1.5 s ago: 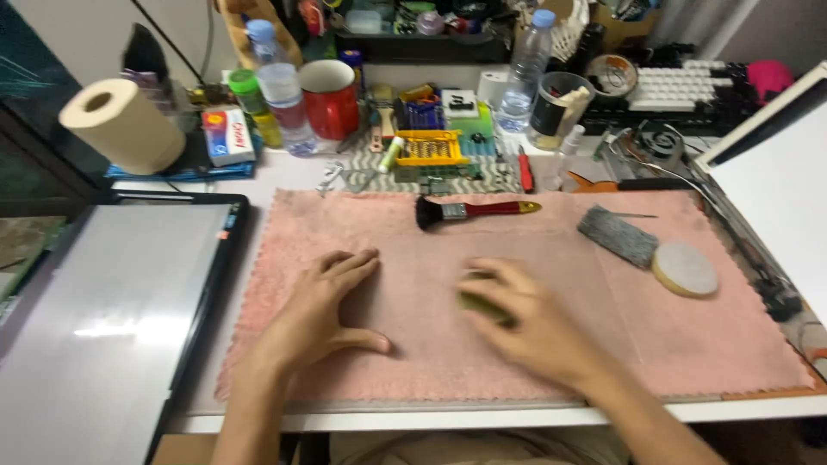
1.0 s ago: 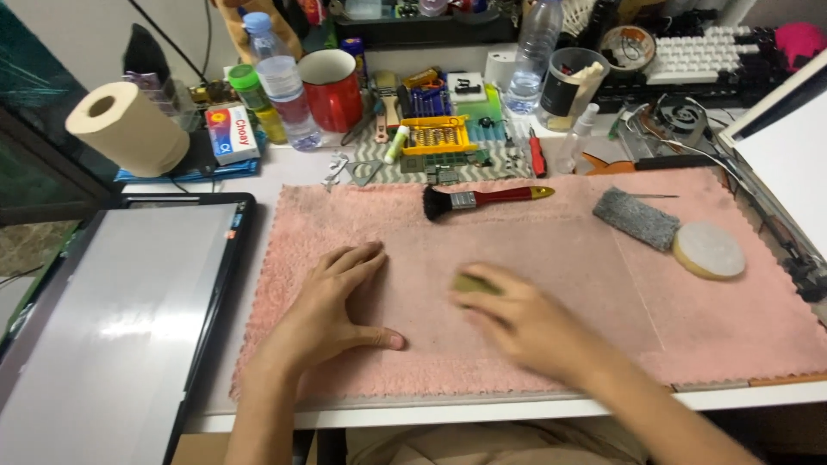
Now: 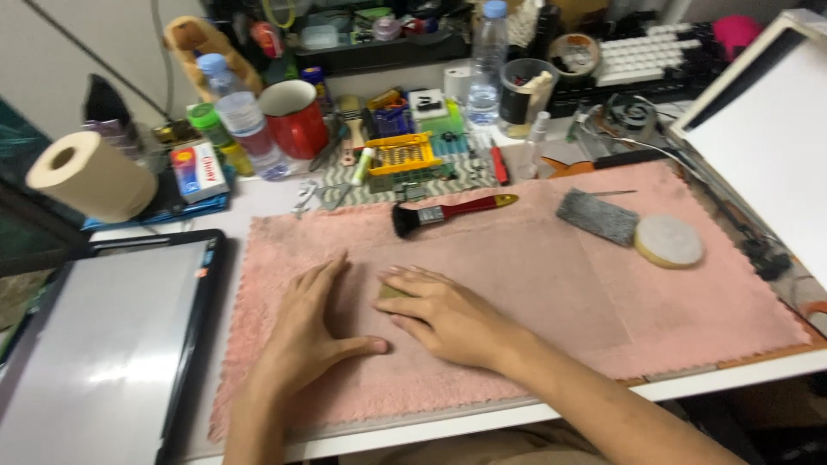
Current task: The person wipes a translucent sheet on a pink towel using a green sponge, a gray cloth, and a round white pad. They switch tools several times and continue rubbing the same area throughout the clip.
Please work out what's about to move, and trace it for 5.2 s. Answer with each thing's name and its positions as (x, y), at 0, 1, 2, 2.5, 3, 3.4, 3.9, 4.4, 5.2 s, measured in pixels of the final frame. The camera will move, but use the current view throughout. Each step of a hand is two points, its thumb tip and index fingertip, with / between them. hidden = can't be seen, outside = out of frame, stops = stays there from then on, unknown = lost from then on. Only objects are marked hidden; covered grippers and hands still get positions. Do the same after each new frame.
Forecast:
round green sponge: (398, 294) (373, 271) (460, 254) (376, 255) (378, 350) (399, 267) (437, 400) (440, 300) (487, 362)
left hand: (386, 349)/(347, 257) (385, 337)/(337, 246) (359, 314)/(344, 319) (371, 384)/(357, 315) (371, 374)/(360, 280) (367, 323)/(368, 291) (368, 326)/(369, 291) (382, 327)/(368, 281) (381, 318)/(375, 277)
right hand: (394, 322)/(372, 303) (368, 298)/(348, 277) (481, 222)/(446, 214) (369, 258)/(347, 245) (414, 364)/(357, 341) (430, 282)/(381, 258) (478, 438)/(413, 403) (475, 334)/(419, 298) (503, 413)/(468, 365)

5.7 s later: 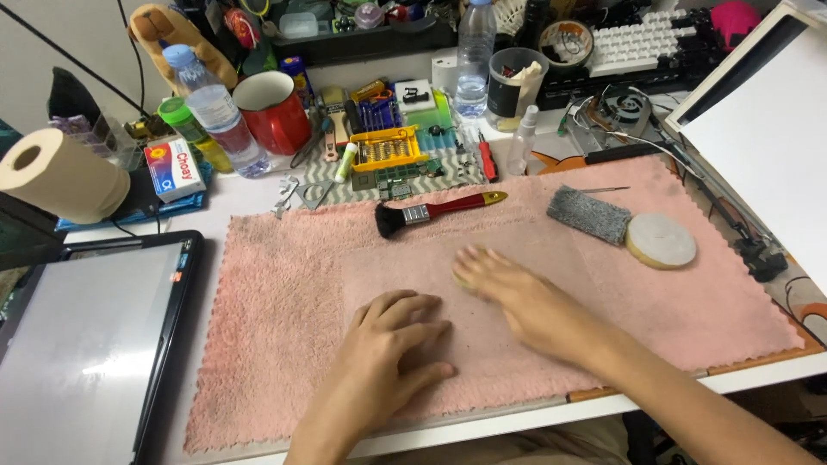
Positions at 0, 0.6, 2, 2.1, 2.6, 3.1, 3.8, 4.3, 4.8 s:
round green sponge: (470, 273) (489, 242) (548, 247) (556, 273) (495, 301) (398, 284) (364, 283) (375, 277) (437, 267)
left hand: (454, 373)/(447, 329) (481, 379)/(478, 333) (479, 381)/(474, 340) (477, 380)/(473, 341) (381, 323)/(388, 318) (354, 330)/(341, 315) (360, 332)/(332, 293) (359, 327)/(359, 301) (356, 328)/(356, 303)
right hand: (501, 294)/(450, 264) (503, 258)/(471, 236) (582, 271)/(535, 242) (592, 300)/(541, 269) (511, 291)/(490, 262) (393, 308)/(373, 281) (361, 298)/(333, 276) (378, 292)/(355, 271) (439, 286)/(413, 258)

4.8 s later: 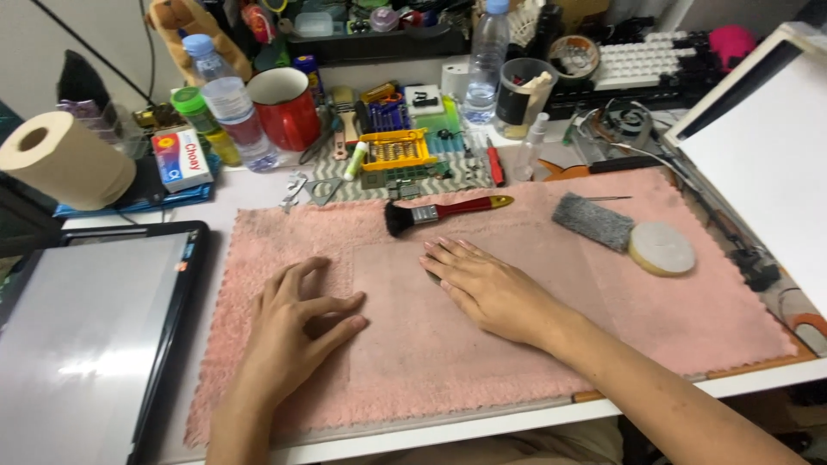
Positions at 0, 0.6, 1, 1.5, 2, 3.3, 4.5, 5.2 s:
round green sponge: (443, 269) (570, 255) (528, 264) (363, 305) (574, 274) (572, 263) (534, 292) (598, 302)
left hand: (362, 326)/(362, 301) (363, 324)/(362, 301) (370, 380)/(365, 302) (377, 385)/(353, 276) (376, 385)/(362, 289) (384, 375)/(340, 267) (358, 324)/(363, 294) (338, 317)/(358, 294)
right hand: (445, 287)/(420, 258) (571, 275)/(546, 246) (509, 283)/(500, 244) (362, 341)/(339, 322) (573, 301)/(549, 275) (566, 288)/(548, 260) (511, 310)/(491, 286) (599, 338)/(582, 306)

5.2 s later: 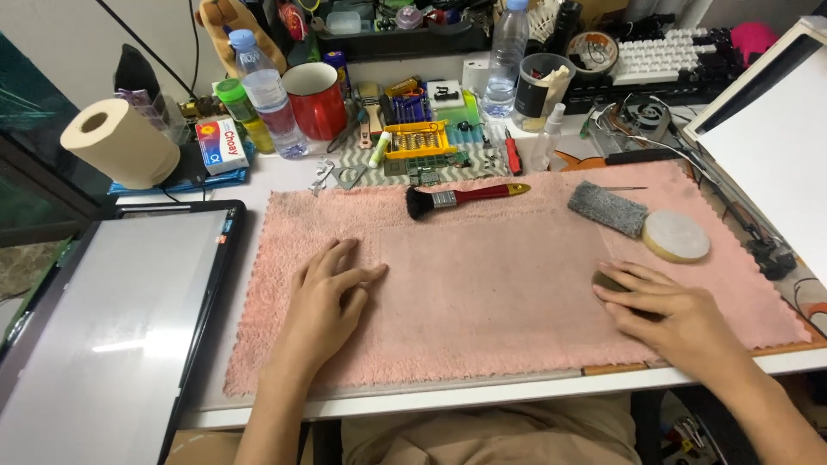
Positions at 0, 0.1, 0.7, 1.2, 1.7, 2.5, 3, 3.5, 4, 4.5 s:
round green sponge: (612, 284) (611, 284) (428, 338) (638, 311) (680, 265) (715, 252) (682, 232) stops
folded gray cloth: (607, 208) (607, 208) (607, 208) (607, 208) (607, 208) (607, 208) (608, 197) (604, 208) (441, 238) (386, 252)
translucent plastic sheet: (498, 287) (498, 287) (498, 287) (498, 287) (497, 277) (496, 266) (501, 269) (490, 258) (479, 273) (483, 272)
left hand: (362, 290)/(382, 271) (361, 287)/(382, 270) (383, 294)/(380, 270) (373, 299)/(366, 260) (360, 280)/(352, 259) (357, 258)/(349, 236) (368, 246)/(388, 237) (346, 247)/(380, 242) (354, 253)/(360, 228) (363, 259)/(366, 230)
right hand: (612, 319)/(596, 288) (605, 316)/(591, 289) (428, 363)/(408, 349) (620, 328)/(606, 291) (659, 280)/(657, 246) (694, 265)/(708, 210) (637, 206)/(634, 181) (593, 206)/(599, 192) (424, 218)/(427, 210) (389, 243)/(386, 223)

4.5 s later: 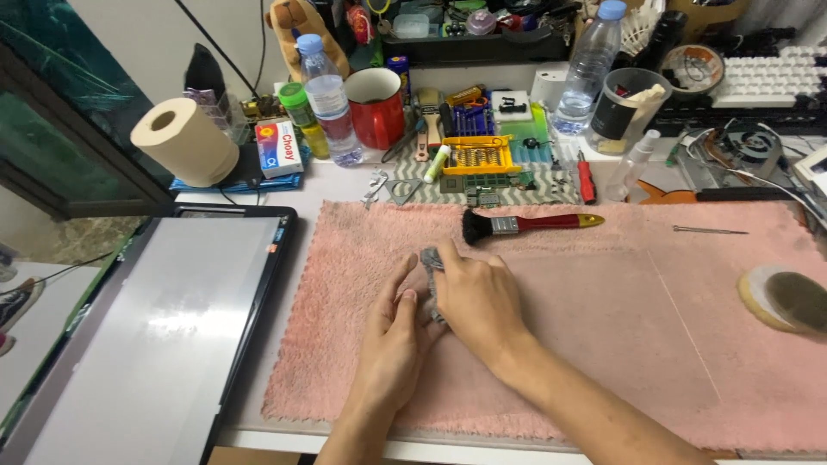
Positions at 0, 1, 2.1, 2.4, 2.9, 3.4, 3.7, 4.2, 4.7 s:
folded gray cloth: (435, 280) (588, 257) (477, 302) (620, 298) (607, 296) (447, 334) (650, 322) (461, 363) (675, 362)
translucent plastic sheet: (549, 325) (526, 329) (546, 327) stops
left hand: (412, 290)/(417, 256) (384, 288)/(382, 243) (416, 360)/(417, 263) (418, 353)/(425, 277) (394, 318)/(423, 279) (383, 314)/(421, 282) (404, 317)/(422, 284) (421, 314)/(418, 282) (417, 316)/(415, 281)
right hand: (439, 271)/(438, 249) (574, 236)/(593, 228) (485, 299)/(477, 283) (633, 284)/(621, 272) (598, 279)/(613, 265) (457, 319)/(445, 285) (648, 319)/(652, 298) (453, 333)/(463, 327) (674, 351)/(679, 332)

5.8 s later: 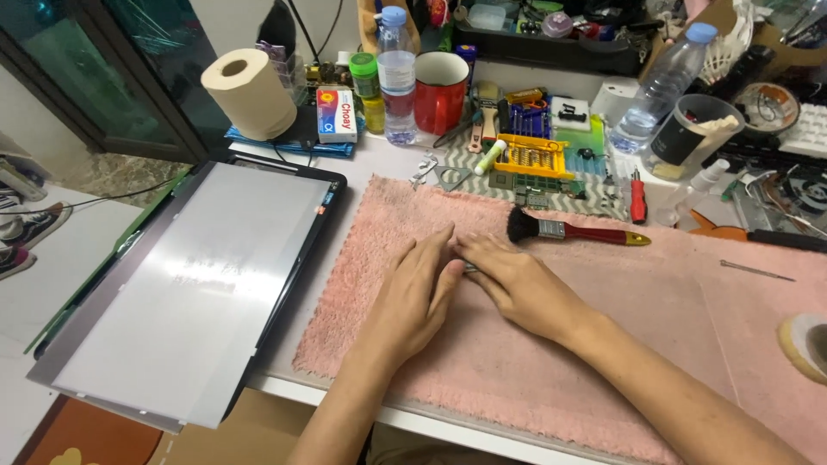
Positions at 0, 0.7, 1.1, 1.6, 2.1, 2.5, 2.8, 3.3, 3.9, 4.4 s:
folded gray cloth: (472, 267) (484, 308) (498, 409) (512, 279) (542, 406) (559, 272) (574, 366) (627, 275) (622, 391) (665, 278)
left hand: (465, 269)/(455, 228) (470, 276)/(466, 253) (467, 282)/(469, 252) (473, 292)/(473, 252) (472, 291)/(484, 260) (523, 335)/(523, 290) (521, 337)/(519, 295) (576, 376)/(577, 325) (589, 399)/(575, 325) (615, 412)/(609, 346)
right hand: (470, 273)/(450, 251) (467, 331)/(447, 309) (486, 426)/(454, 403) (506, 291)/(481, 267) (562, 401)/(509, 376) (554, 291)/(530, 256) (561, 389)/(524, 351) (638, 299)/(598, 261) (620, 409)/(576, 370) (670, 290)/(640, 266)

